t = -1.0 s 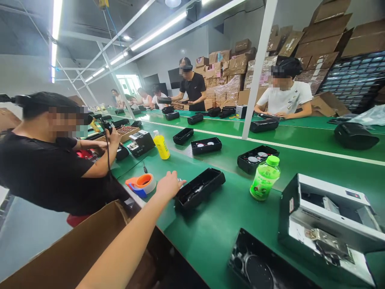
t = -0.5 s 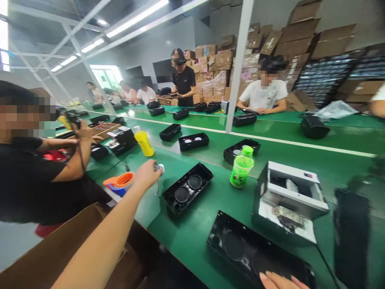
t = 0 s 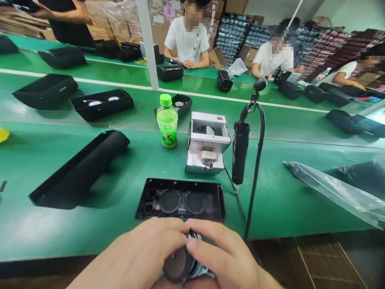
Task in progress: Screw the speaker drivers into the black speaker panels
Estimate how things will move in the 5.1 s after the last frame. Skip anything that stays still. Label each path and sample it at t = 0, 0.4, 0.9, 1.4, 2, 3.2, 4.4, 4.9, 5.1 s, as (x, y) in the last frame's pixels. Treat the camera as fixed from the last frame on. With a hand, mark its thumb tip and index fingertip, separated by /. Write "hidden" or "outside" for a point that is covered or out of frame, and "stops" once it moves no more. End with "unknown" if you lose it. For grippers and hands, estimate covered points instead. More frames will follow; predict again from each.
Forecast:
silver speaker driver with red wire: (183, 258) (210, 205) (196, 206) (199, 200) stops
black electric screwdriver: (241, 153) (241, 153) (241, 153) (241, 153) (241, 153) (241, 153) (241, 153) (294, 145) (298, 142)
left hand: (181, 267)/(193, 243) (166, 223)/(153, 171) (160, 220)/(155, 179) (162, 218)/(156, 179) (162, 215)/(156, 176) (162, 216)/(157, 176) (160, 211)/(167, 185) (191, 206)/(201, 197) (195, 198)/(201, 195)
right hand: outside/(189, 244) (211, 216)/(207, 193) (194, 213)/(189, 198) (198, 203)/(199, 198) (203, 206)/(201, 203) (201, 207)/(197, 196) (231, 167)/(232, 147) (322, 140)/(271, 143) (318, 139)/(272, 138)

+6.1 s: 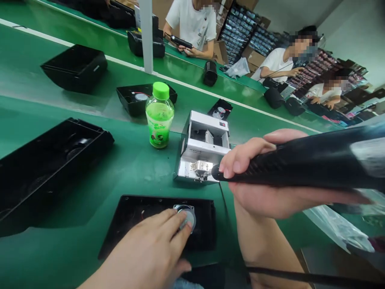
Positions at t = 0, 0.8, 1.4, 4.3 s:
black electric screwdriver: (307, 162) (303, 216) (270, 201) hidden
left hand: (186, 252)/(191, 225) (182, 246)/(189, 230) (173, 249)/(189, 232) (178, 252)/(190, 229)

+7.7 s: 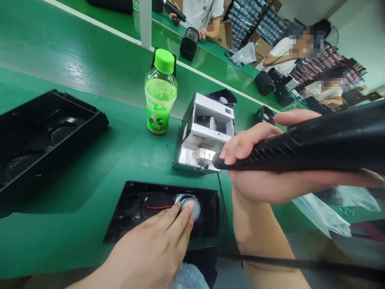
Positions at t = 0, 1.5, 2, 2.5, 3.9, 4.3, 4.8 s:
black electric screwdriver: (313, 146) hidden hidden (315, 174) (240, 270) (224, 263) (229, 264)
left hand: (181, 242)/(193, 221) (185, 245)/(195, 218) (183, 241)/(193, 217) (181, 241)/(192, 220) (165, 229)/(161, 232) (163, 228)/(160, 239) (164, 229)/(160, 237)

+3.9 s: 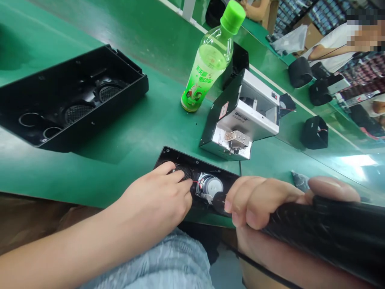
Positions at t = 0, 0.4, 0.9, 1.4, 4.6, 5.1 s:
left hand: (187, 197)/(182, 200) (186, 196)/(181, 205) (187, 197)/(181, 203) (186, 198)/(179, 206) outside outside
right hand: (302, 197)/(294, 205) (277, 198)/(269, 200) unknown

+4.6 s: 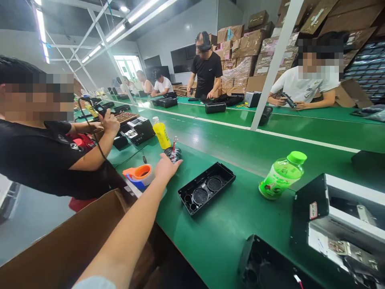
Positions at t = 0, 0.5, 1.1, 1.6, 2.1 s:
silver speaker driver with red wire: (173, 154) (169, 162) (246, 248) outside (281, 275)
left hand: (175, 160)/(169, 157) (171, 158)/(169, 158) (255, 273)/(247, 228) outside outside/(277, 274)

